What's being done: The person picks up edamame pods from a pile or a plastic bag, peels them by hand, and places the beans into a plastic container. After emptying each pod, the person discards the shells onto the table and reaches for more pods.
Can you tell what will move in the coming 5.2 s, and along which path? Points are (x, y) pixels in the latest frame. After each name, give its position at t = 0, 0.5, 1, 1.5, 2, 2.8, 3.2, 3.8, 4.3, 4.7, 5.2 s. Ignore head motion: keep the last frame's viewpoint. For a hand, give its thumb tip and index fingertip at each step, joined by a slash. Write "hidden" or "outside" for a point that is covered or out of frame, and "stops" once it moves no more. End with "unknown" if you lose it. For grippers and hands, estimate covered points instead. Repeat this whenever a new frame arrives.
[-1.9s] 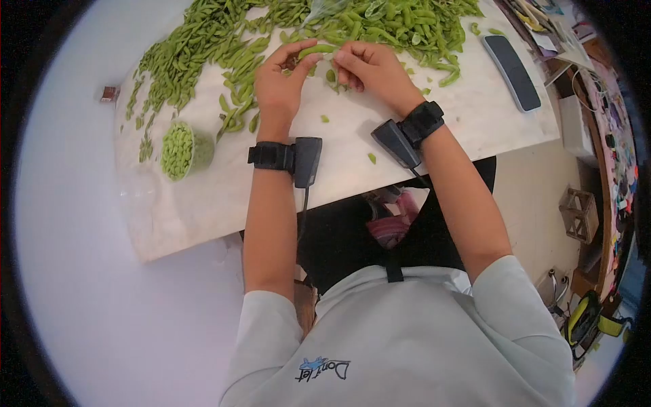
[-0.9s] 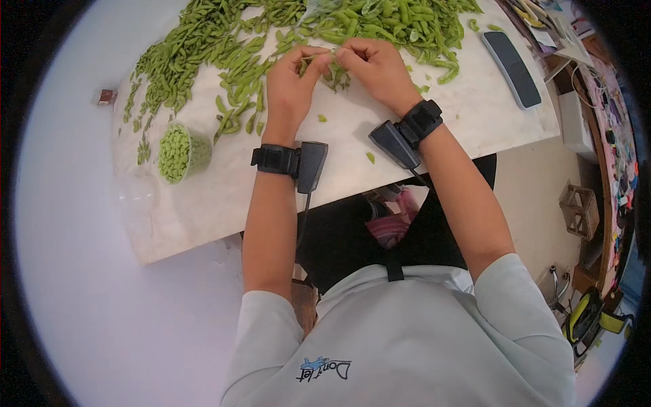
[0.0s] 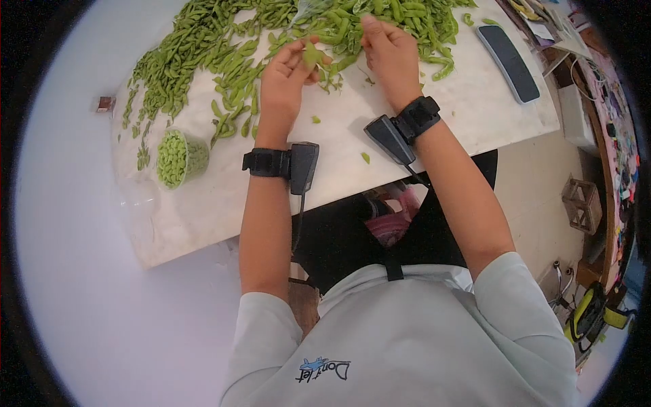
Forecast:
green edamame pod: (311, 54) (323, 41) (322, 41) (320, 50) (317, 43) (321, 56) (312, 55) (312, 51) (321, 47) stops
left hand: (311, 56)/(314, 39) (311, 54)/(310, 42) (304, 50)/(308, 49) (312, 54)/(311, 58) (315, 57)/(312, 49) (320, 69)/(317, 56) (321, 64)/(318, 53) (321, 56)/(319, 50) (308, 47)/(313, 47) (303, 48)/(309, 46) (304, 51)/(308, 53)
right hand: (361, 29)/(358, 39) (330, 50)/(332, 53) (320, 59)/(335, 71) (323, 60)/(334, 79) (322, 53)/(330, 75) (328, 59)/(339, 79) (329, 52)/(339, 71) (330, 52)/(338, 62) (332, 46)/(339, 65) (323, 56)/(324, 49) (323, 58)/(327, 60)

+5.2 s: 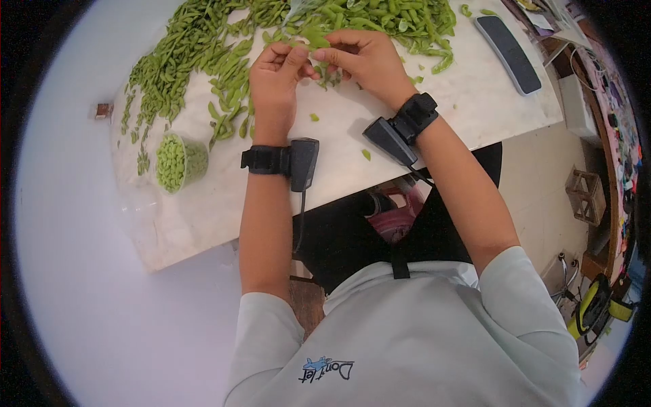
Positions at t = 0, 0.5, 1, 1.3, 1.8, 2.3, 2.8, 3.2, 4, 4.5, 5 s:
green edamame pod: (315, 39) (316, 42) (316, 36) (342, 42) stops
left hand: (299, 49)/(303, 50) (299, 50)/(300, 53) (304, 47)/(306, 38) (308, 49)/(304, 36) (312, 53)/(303, 37) (323, 62)/(318, 48) (321, 64)/(314, 55) (322, 66)/(314, 61) (171, 182)/(161, 172) (160, 202)/(160, 188) (245, 121)/(244, 111)
right hand: (319, 54)/(323, 56) (317, 59)/(325, 62) (319, 52)/(321, 44) (324, 48)/(321, 47) (327, 44)/(330, 63) (330, 43)/(344, 71) (325, 48)/(341, 68) (325, 48)/(343, 69) (325, 51)/(342, 70) (321, 51)/(337, 61) (324, 50)/(332, 64)

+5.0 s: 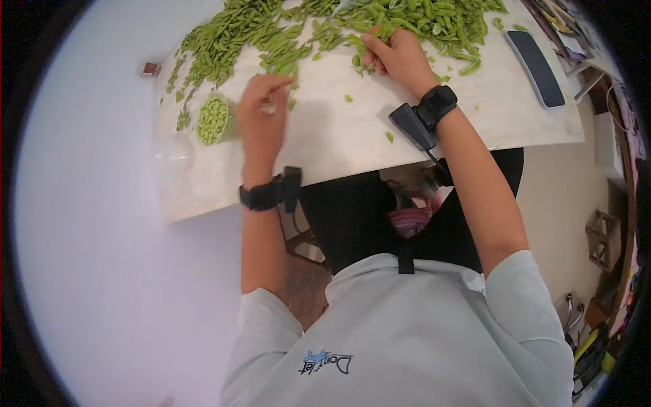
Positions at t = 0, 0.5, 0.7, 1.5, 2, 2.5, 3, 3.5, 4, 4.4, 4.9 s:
green edamame pod: (382, 34) (383, 33) (380, 37) hidden hidden hidden hidden hidden (388, 35) (391, 33) (393, 20)
left hand: (287, 87)/(288, 79) (360, 40)/(356, 37) (352, 36)/(347, 32) (359, 44)/(358, 38) (363, 48)/(365, 41) (351, 35)/(357, 43) (349, 34)/(353, 42) (349, 37)/(353, 44) (227, 99)/(226, 96) (188, 135)/(185, 129) (208, 78)/(208, 72)
right hand: (364, 41)/(370, 55) (367, 39)/(366, 37) (363, 39)/(362, 40) (373, 36)/(368, 39) (372, 39)/(367, 35) (371, 36)/(367, 31) (368, 37)/(368, 39) (367, 37)/(365, 38) (370, 39)/(366, 34) (372, 36)/(367, 33) (379, 25)/(389, 12)

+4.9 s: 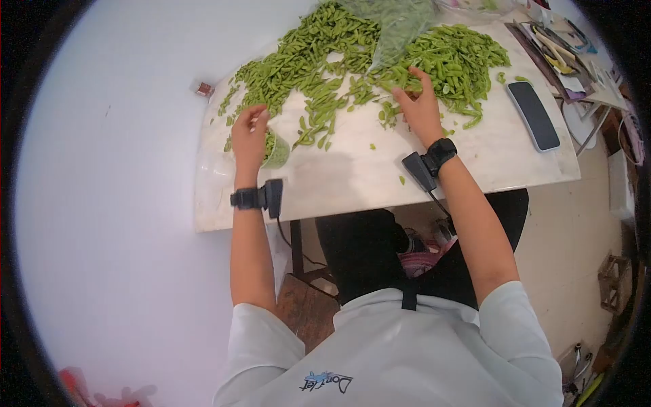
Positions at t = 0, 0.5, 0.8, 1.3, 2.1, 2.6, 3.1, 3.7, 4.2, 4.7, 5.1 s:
green edamame pod: hidden hidden hidden hidden (329, 71) (382, 83) (384, 90) stops
left hand: (265, 114)/(265, 108) (329, 52)/(330, 49) (338, 49)/(338, 49) (335, 66)/(334, 64) (334, 78)/(334, 66) (381, 91)/(372, 74) (384, 99)/(378, 88) (384, 99)/(384, 92) (384, 100)/(383, 96) (383, 96)/(381, 98) (377, 93)/(376, 98)
right hand: (398, 87)/(407, 75) (410, 91)/(402, 98) (413, 82)/(407, 91) (408, 84)/(404, 99) (403, 85)/(399, 101) (390, 88)/(391, 87) (390, 89)/(390, 90) (389, 92)/(387, 96) (384, 93)/(384, 109) (386, 93)/(385, 107) (382, 97)/(381, 105)

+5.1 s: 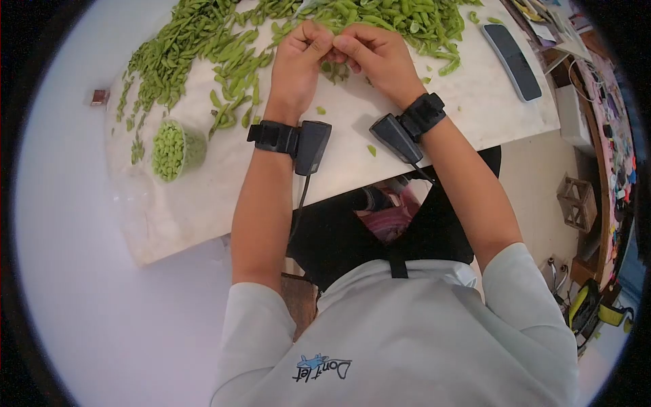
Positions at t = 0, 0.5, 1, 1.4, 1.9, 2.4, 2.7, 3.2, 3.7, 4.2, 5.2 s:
left hand: (328, 35)/(325, 43) (327, 31)/(331, 36) (328, 33)/(332, 28) (326, 37)/(329, 32) (326, 36)/(330, 36) (325, 35)/(330, 35) (326, 36)/(329, 34) (331, 38)/(333, 32) (331, 38)/(334, 31) (333, 35)/(336, 28) (334, 36)/(340, 27)
right hand: (337, 40)/(333, 52) (339, 36)/(334, 52) (345, 30)/(342, 47) (342, 34)/(339, 50) (343, 33)/(341, 51) (342, 34)/(340, 51) (341, 37)/(340, 52) (341, 40)/(344, 53) (343, 38)/(344, 55) (346, 33)/(342, 54) (350, 26)/(344, 48)

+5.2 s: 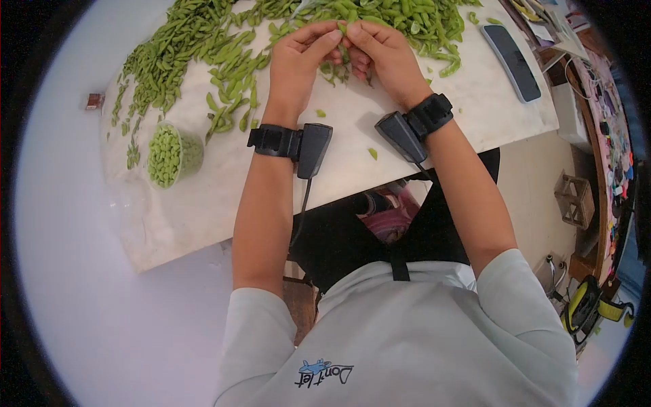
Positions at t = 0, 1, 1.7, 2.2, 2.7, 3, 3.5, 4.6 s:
green edamame pod: (343, 27) (341, 29) (336, 39) (331, 37) (338, 40) (339, 39) (346, 43) hidden
left hand: (335, 37)/(340, 27) (332, 37)/(338, 28) (333, 44)/(339, 35) (323, 38)/(325, 44) (330, 44)/(332, 47) (330, 45)/(332, 39) (343, 50)/(344, 37) (275, 26)/(282, 19)
right hand: (352, 26)/(345, 49) (352, 27)/(348, 52) (344, 34)/(345, 58) (335, 40)/(337, 45) (344, 44)/(347, 47) (347, 39)/(352, 52) (348, 45)/(353, 50) (374, 25)/(364, 13)

